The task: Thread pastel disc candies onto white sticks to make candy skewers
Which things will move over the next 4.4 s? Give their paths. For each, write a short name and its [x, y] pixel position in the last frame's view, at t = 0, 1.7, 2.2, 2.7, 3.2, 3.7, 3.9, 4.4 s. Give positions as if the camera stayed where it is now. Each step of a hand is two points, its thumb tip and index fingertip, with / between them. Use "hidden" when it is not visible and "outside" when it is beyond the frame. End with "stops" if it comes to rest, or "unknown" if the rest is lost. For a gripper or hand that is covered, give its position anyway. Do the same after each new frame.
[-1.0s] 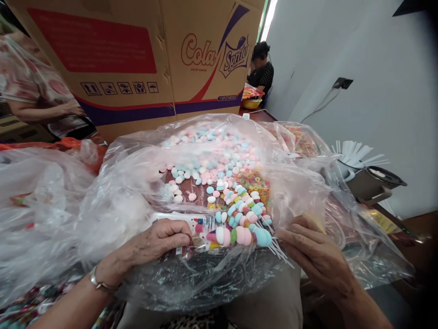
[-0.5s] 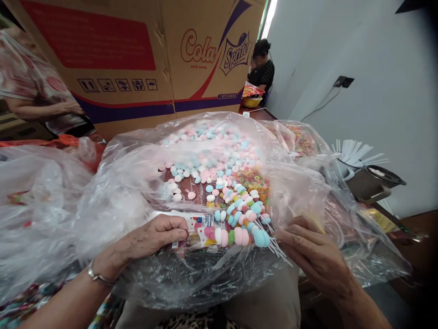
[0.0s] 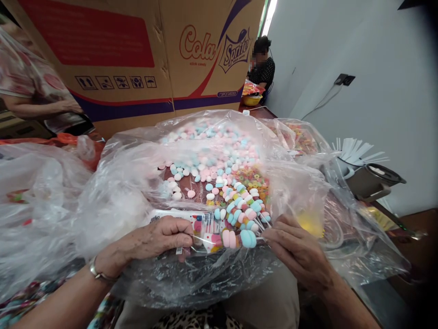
pastel candy skewer: [229, 239] [206, 255] [205, 256] [203, 259] [203, 262] [202, 266] [201, 263] [215, 259]
clear printed candy wrapper: [195, 242] hidden [195, 259] [194, 263] [194, 264] [191, 271] [194, 265] [213, 260]
right hand: [271, 237]/[261, 239] [244, 250]/[247, 267] [242, 243]/[237, 250] [241, 241]/[236, 248] [237, 249]/[239, 262] [239, 248]/[236, 251] [236, 252]/[238, 265] [223, 255]/[224, 269]

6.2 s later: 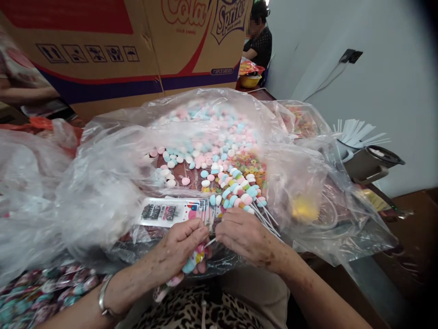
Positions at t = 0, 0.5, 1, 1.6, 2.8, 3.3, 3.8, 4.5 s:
pastel candy skewer: [188, 264] [185, 273] [180, 296] [188, 266] [189, 290] [188, 304] [211, 264] [203, 278]
clear printed candy wrapper: [187, 265] [186, 269] [178, 298] [188, 266] [186, 292] [185, 307] [211, 264] [203, 278]
left hand: [214, 228]/[206, 245] [189, 319]/[188, 287] [208, 281]/[201, 280] [195, 237]/[190, 254] [214, 275]/[205, 287] [219, 288]/[206, 306] [221, 260]/[214, 276] [223, 263]/[212, 282]
right hand: [216, 237]/[220, 247] [239, 245]/[237, 250] [221, 263]/[223, 267] [209, 254]/[211, 228] [216, 251]/[213, 261] [218, 285]/[209, 274] [292, 242]/[281, 243] [310, 200]/[308, 200]

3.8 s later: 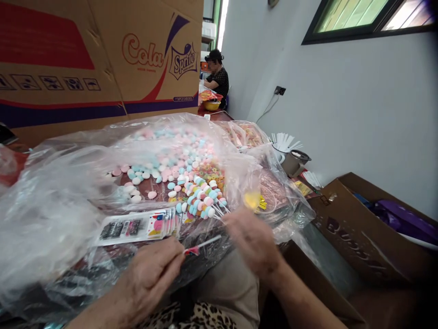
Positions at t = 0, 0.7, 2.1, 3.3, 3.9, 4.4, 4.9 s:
pastel candy skewer: [174, 259] [167, 272] [169, 250] [165, 226] [118, 247] hidden hidden
clear printed candy wrapper: [174, 259] [167, 272] [169, 250] [165, 226] [118, 244] hidden hidden
left hand: [182, 252]/[179, 270] [184, 253]/[176, 275] [179, 237]/[174, 246] [150, 208]/[170, 220] [117, 245]/[126, 229] unknown
right hand: [234, 220]/[230, 225] [259, 194]/[259, 195] [185, 239]/[181, 249] [177, 229]/[172, 243] [140, 267]/[142, 277] [160, 216]/[155, 214] [161, 212]/[153, 208]

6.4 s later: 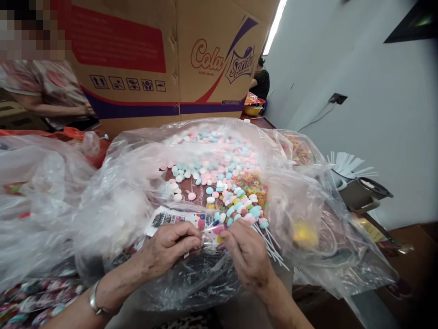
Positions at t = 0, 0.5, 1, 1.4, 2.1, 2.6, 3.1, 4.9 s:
clear printed candy wrapper: [202, 237] [201, 240] [203, 193] [216, 195] [225, 191] [219, 185] [219, 190] [168, 190]
left hand: [200, 237]/[197, 251] [200, 235]/[200, 250] [209, 195]/[206, 202] [230, 192]/[229, 196] [230, 198]/[235, 194] [221, 186]/[221, 195] [226, 190]/[225, 199] [163, 191]/[165, 195]
right hand: [231, 229]/[229, 242] [264, 229]/[264, 240] [268, 226]/[263, 231] [273, 228]/[266, 231] [259, 233]/[251, 236] [266, 225]/[258, 226] [265, 226]/[257, 224] [239, 183]/[247, 189]

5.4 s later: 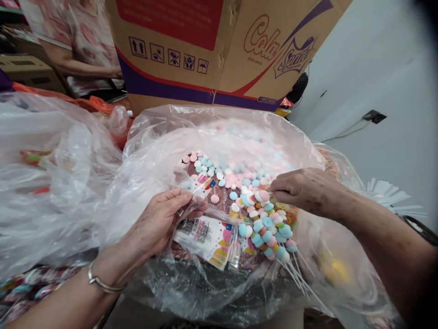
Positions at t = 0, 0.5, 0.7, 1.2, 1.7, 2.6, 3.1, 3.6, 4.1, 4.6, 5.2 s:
clear printed candy wrapper: [196, 193] [200, 193] [199, 193] [202, 194] [214, 195] [233, 196] [227, 178] [229, 215] [230, 222] [232, 226] [228, 220]
pastel candy skewer: [254, 200] [250, 199] [246, 199] [248, 199] [248, 200] [246, 203] [256, 198] [282, 214] [279, 225] [273, 236] [270, 235]

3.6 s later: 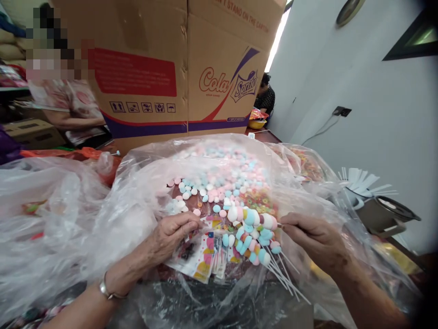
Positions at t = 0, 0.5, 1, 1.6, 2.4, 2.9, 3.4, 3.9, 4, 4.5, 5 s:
clear printed candy wrapper: [204, 227] [204, 233] [206, 236] [204, 231] [210, 231] [210, 239] [212, 241] [216, 239] [218, 243] [217, 220] [204, 219]
pastel candy skewer: [252, 218] [246, 227] [243, 239] [240, 238] [241, 234] [240, 243] [236, 244] [238, 248] [236, 251] [240, 247] [220, 240]
left hand: [196, 222]/[201, 232] [202, 229]/[203, 245] [204, 230]/[196, 246] [198, 222]/[199, 231] [203, 224]/[203, 236] [209, 229]/[198, 241] [213, 233]/[205, 246] [220, 243]/[223, 241] [222, 242]/[223, 245] [236, 237]/[256, 230] [206, 206]/[200, 203]
right hand: [284, 225]/[277, 230] [283, 235]/[276, 243] [277, 242]/[270, 246] [276, 238]/[277, 253] [272, 238]/[274, 253] [271, 241]/[273, 256] [265, 246]/[261, 256] [268, 257]/[270, 273] [265, 263]/[270, 283] [255, 265]/[253, 282] [245, 270]/[238, 283]

